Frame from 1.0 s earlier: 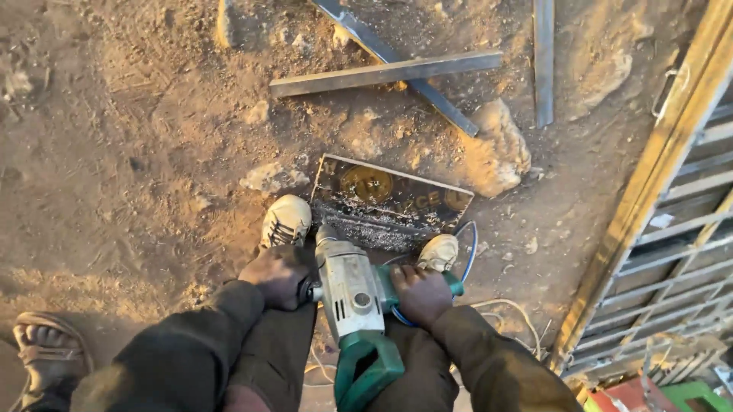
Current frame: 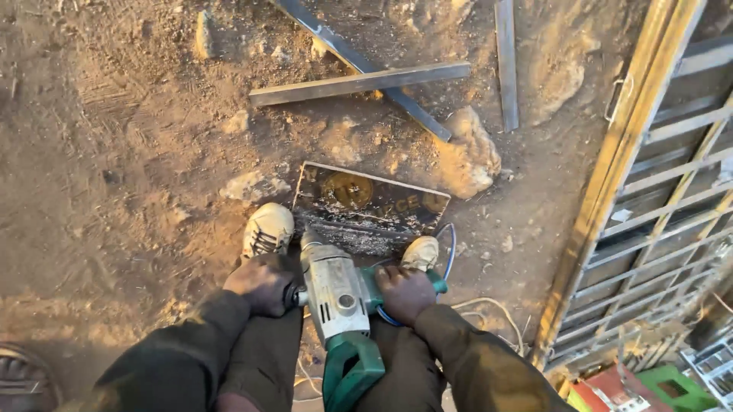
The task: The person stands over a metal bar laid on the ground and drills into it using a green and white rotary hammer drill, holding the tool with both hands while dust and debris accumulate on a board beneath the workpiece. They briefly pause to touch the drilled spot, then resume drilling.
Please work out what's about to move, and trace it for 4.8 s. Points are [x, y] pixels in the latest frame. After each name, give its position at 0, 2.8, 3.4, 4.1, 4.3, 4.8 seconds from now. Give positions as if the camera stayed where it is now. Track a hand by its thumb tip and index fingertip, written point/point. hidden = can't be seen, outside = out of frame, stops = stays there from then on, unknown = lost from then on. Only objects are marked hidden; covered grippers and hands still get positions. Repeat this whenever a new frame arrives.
green and white rotary hammer drill: [339, 300] hidden [431, 359] [420, 335] [416, 329] [420, 319]
flat metal bar with drilled holes: [355, 227] [337, 223] [359, 230] stops
right hand: [384, 288]/[381, 273] [365, 229]/[361, 227] [444, 320]/[433, 317] [444, 331]/[442, 310] [441, 327]/[440, 306] [442, 325]/[438, 302]

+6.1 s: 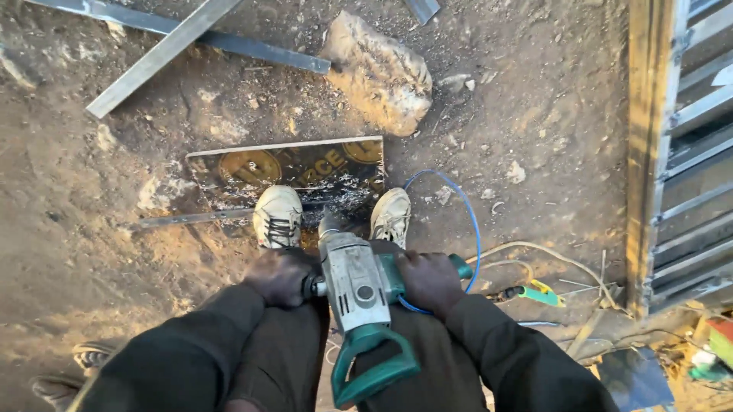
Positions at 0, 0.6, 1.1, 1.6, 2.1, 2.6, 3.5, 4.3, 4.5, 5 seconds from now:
green and white rotary hammer drill: [354, 291] [354, 289] [351, 293] [362, 284] [354, 289] [353, 289] [361, 285] [366, 278] [361, 282] [366, 286]

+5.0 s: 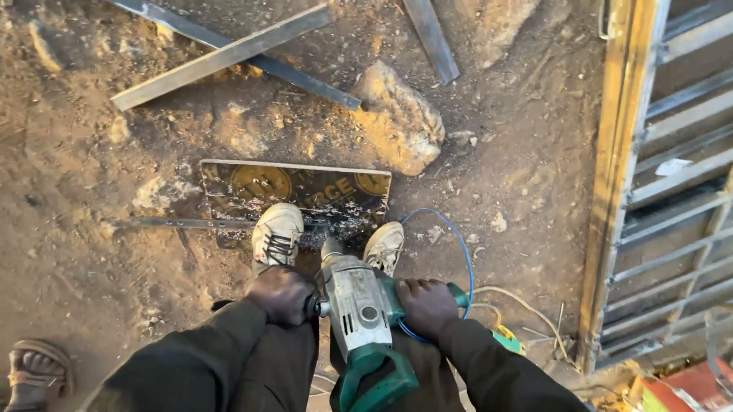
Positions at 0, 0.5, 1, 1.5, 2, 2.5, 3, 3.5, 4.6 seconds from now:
left hand: [298, 321]/[295, 300] [298, 327]/[298, 301] [301, 318]/[296, 301] [302, 313]/[300, 300] [298, 319]/[297, 300] [303, 317]/[296, 301] [289, 298]/[288, 287] [307, 299]/[286, 301] [298, 312]/[297, 296]

